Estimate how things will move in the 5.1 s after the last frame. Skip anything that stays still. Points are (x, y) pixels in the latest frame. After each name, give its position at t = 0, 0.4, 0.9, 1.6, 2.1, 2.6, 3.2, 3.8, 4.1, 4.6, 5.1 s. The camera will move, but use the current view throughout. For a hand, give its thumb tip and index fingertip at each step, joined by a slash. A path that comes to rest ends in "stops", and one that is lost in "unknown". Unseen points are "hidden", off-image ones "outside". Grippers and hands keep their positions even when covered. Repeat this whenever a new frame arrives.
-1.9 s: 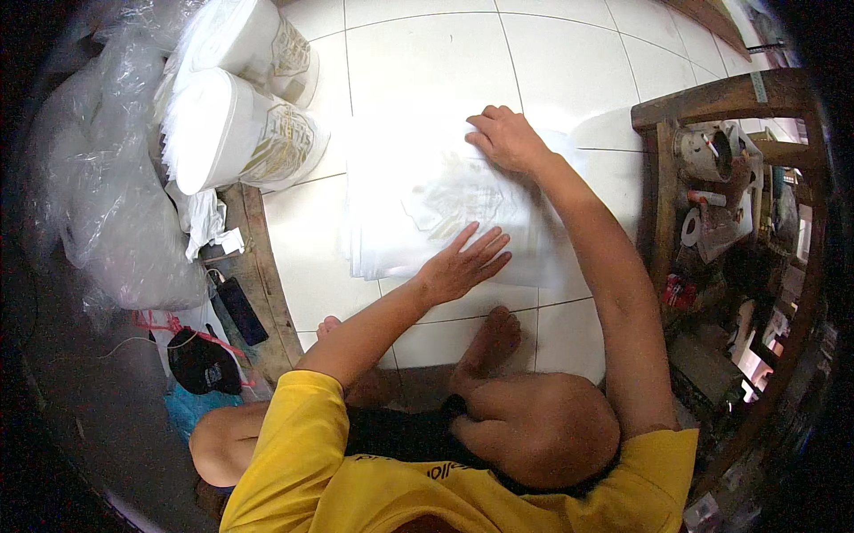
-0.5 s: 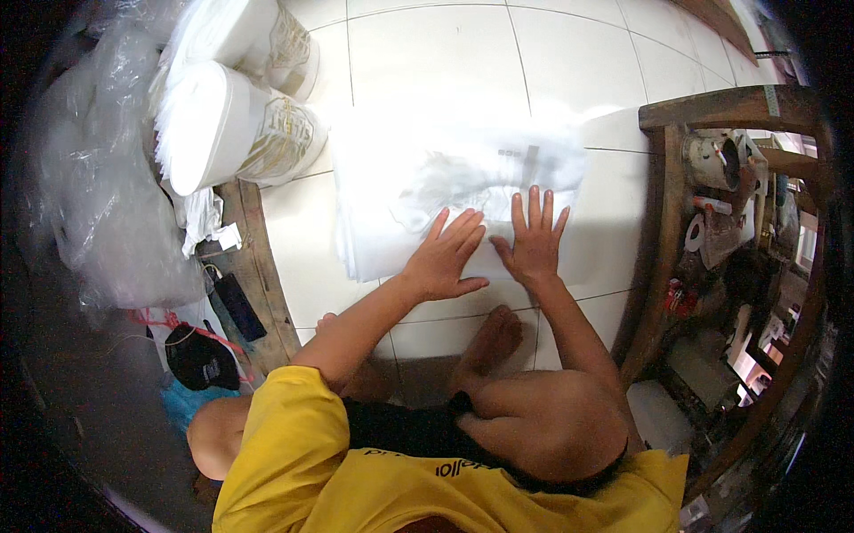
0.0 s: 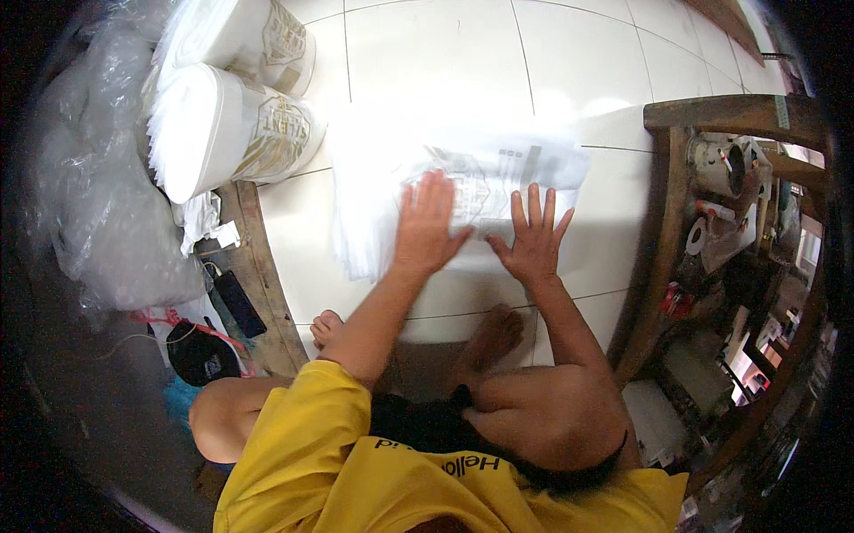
left hand: (467, 228)/(446, 180) (445, 221)/(418, 175) (534, 184)/(513, 133) (453, 145)/(415, 103) (448, 166)/(409, 125) (394, 177)/(337, 135) (387, 186)/(349, 163) (393, 201)/(361, 180) (393, 209)/(366, 186) (393, 213)/(376, 184) (404, 221)/(386, 189)
right hand: (487, 237)/(514, 193) (500, 190)/(533, 143) (495, 173)/(512, 129) (492, 197)/(517, 150) (490, 204)/(514, 156) (554, 194)/(576, 184) (538, 198)/(541, 186) (552, 192)/(555, 171) (539, 194)/(550, 166) (536, 160)/(541, 140) (475, 182)/(493, 156)

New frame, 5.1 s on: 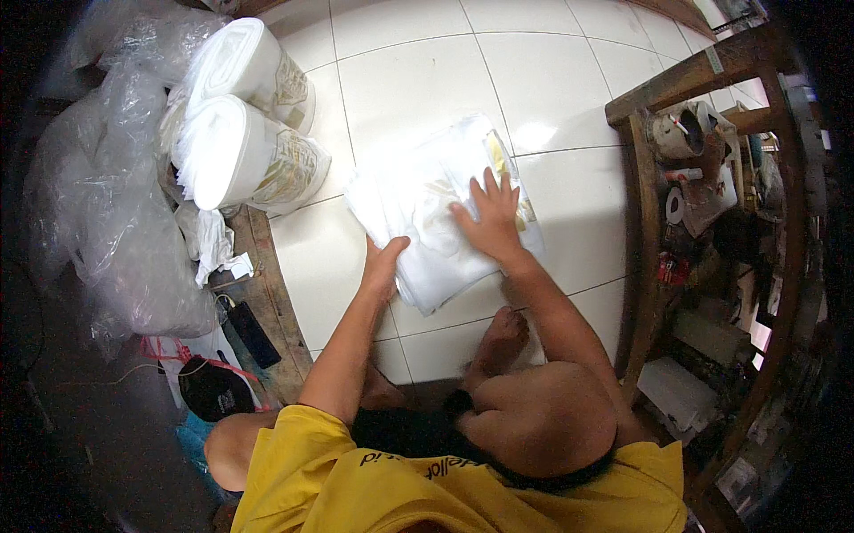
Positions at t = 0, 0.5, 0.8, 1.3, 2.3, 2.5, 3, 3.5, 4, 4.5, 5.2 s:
stack of white printed plastic bags: (443, 213) (449, 216) (444, 210) (451, 214) (419, 238) (415, 235) (421, 172) (463, 179) (458, 193) (461, 208) (465, 209)
left hand: (407, 240)/(388, 217) (409, 235)/(394, 213) (419, 235)/(402, 212) (430, 236)/(406, 213) (414, 236)/(391, 229) (417, 238)/(387, 232) (440, 230)/(397, 195) (438, 247)/(443, 207) (422, 250)/(415, 206) (441, 239)/(413, 156) (444, 245)/(453, 188)
right hand: (468, 201)/(480, 175) (502, 203)/(525, 183) (491, 202)/(515, 180) (495, 181)/(518, 169) (427, 238)/(448, 203) (423, 240)/(449, 201) (427, 220)/(464, 159) (447, 248)/(460, 187) (482, 252)/(470, 177) (515, 270)/(473, 171) (481, 196)/(451, 134)

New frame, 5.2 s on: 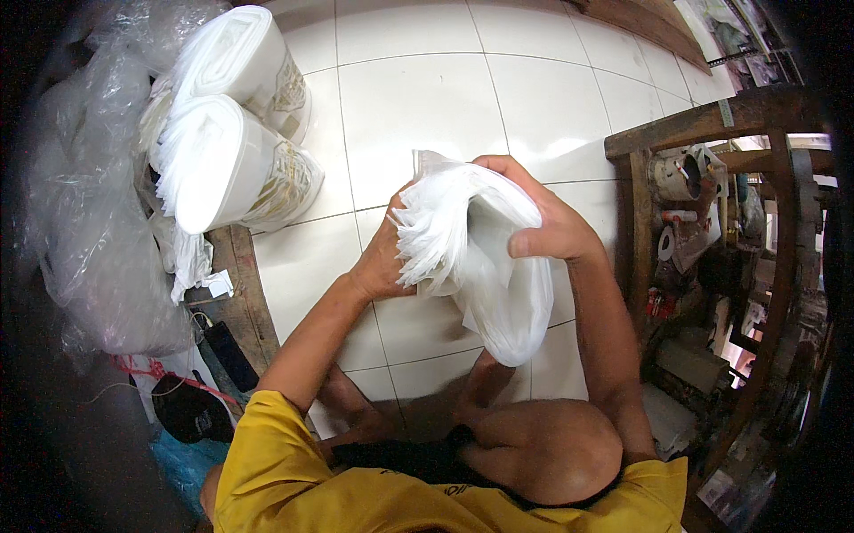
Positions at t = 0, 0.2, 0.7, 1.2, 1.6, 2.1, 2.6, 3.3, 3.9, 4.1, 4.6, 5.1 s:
stack of white printed plastic bags: (474, 247) (464, 243) (470, 237) (446, 212) (468, 211) (447, 211) (427, 209) (435, 204) (430, 203) (440, 204) (453, 215) (467, 213)
left hand: (441, 277)/(457, 220) (447, 276)/(451, 234) (464, 283)/(456, 229) (452, 283)/(428, 234) (482, 286)/(453, 232) (458, 278)/(437, 229) (448, 278)/(422, 225) (440, 272)/(420, 227) (438, 266)/(427, 230) (434, 267)/(426, 235) (439, 263)/(433, 236) (456, 263)/(435, 218)
right hand: (505, 244)/(469, 168) (485, 220)/(475, 149) (503, 278)/(549, 206) (483, 316)/(540, 217) (462, 262)/(503, 217) (445, 267)/(490, 222) (467, 284)/(506, 212) (381, 313)/(369, 184) (391, 285)/(387, 151) (373, 322)/(352, 179) (375, 266)/(374, 149) (424, 227)/(464, 112)

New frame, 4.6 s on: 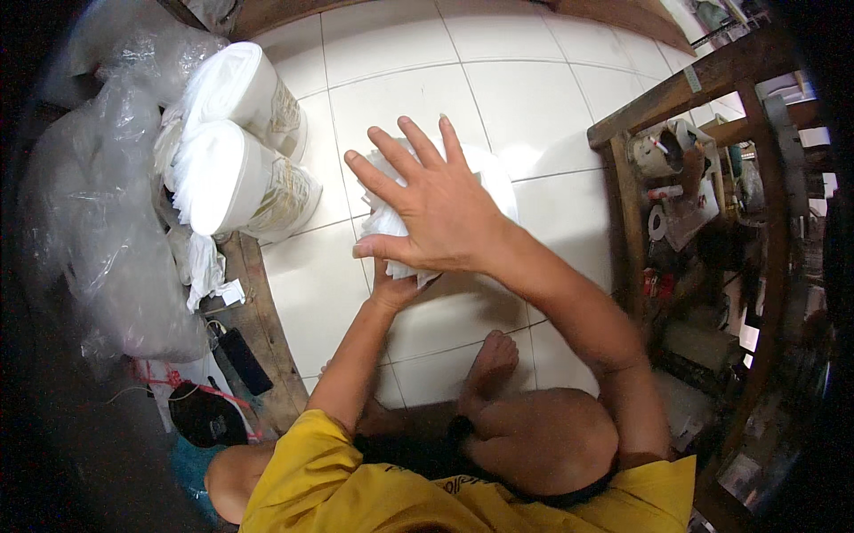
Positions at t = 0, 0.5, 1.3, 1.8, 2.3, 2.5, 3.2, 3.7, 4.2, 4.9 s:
stack of white printed plastic bags: (434, 213) (445, 209) (436, 196) (434, 205) (425, 204) (426, 202) (426, 213) (425, 209) (437, 212) (424, 194)
left hand: (431, 263)/(425, 239) (447, 262)/(423, 221) (435, 258)/(416, 232) (452, 268)/(436, 227) (448, 261)/(431, 222) (441, 258)/(421, 219) (453, 261)/(428, 215) (449, 258)/(416, 207) (456, 254)/(433, 204) (454, 256)/(418, 199)
right hand: (356, 254)/(348, 156) (396, 219)/(420, 116) (446, 235)/(477, 214) (421, 281)/(439, 240) (389, 236)/(381, 129) (360, 263)/(341, 156) (335, 200)/(333, 99) (342, 248)/(317, 158) (330, 184)/(328, 98) (462, 197)/(452, 154)

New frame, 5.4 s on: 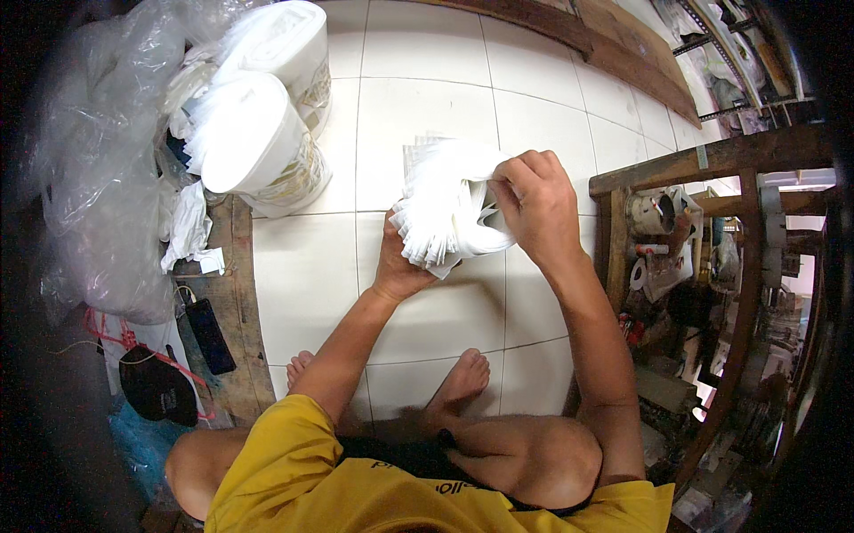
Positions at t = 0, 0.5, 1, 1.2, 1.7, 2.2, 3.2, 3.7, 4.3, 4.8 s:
stack of white printed plastic bags: (454, 204) (453, 200) (450, 198) (449, 194) (454, 192) (449, 188) (453, 181) (462, 175) (468, 183) (465, 186)
left hand: (456, 257)/(434, 202) (461, 258)/(435, 202) (462, 258)/(428, 199) (467, 255)/(426, 198) (479, 250)/(433, 195) (476, 249)/(436, 189) (463, 240)/(404, 182) (455, 233)/(399, 180) (449, 230)/(403, 178) (447, 228)/(410, 185)
right hand: (504, 189)/(503, 176) (500, 189)/(496, 179) (484, 189)/(480, 179) (481, 184)/(477, 172) (473, 182)/(470, 164) (462, 188)/(461, 171) (475, 172)/(470, 155) (492, 169)/(489, 145) (471, 95)/(505, 60) (466, 114)/(500, 74)

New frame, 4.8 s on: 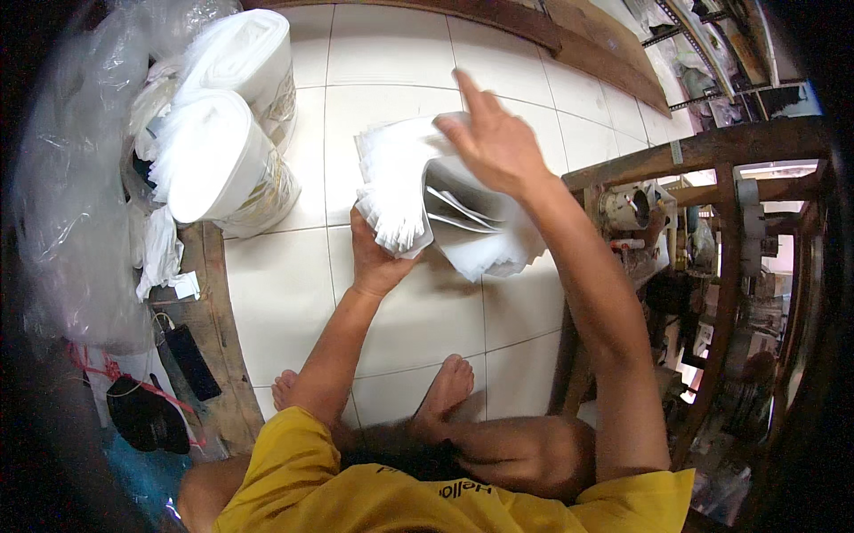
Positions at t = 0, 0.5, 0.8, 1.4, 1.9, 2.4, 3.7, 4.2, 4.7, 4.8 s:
stack of white printed plastic bags: (438, 193) (440, 189) (445, 184) (439, 178) (413, 262) (408, 261) (402, 263) (388, 254) stops
left hand: (421, 237)/(381, 196) (413, 233)/(369, 193) (408, 227)/(362, 191) (382, 202)/(344, 174) (350, 246)/(330, 223) (345, 244)/(306, 226) (428, 328)/(445, 293) (426, 324)/(441, 290) (415, 329)/(433, 294) (405, 326)/(422, 290)
right hand: (438, 122)/(472, 79) (475, 172)/(517, 94) (514, 208)/(537, 168) (536, 202)/(540, 181) (472, 222)/(465, 210) (470, 209)/(471, 180) (489, 248)/(505, 229) (417, 195)/(413, 185) (416, 188)/(409, 176) (413, 191)/(407, 183)

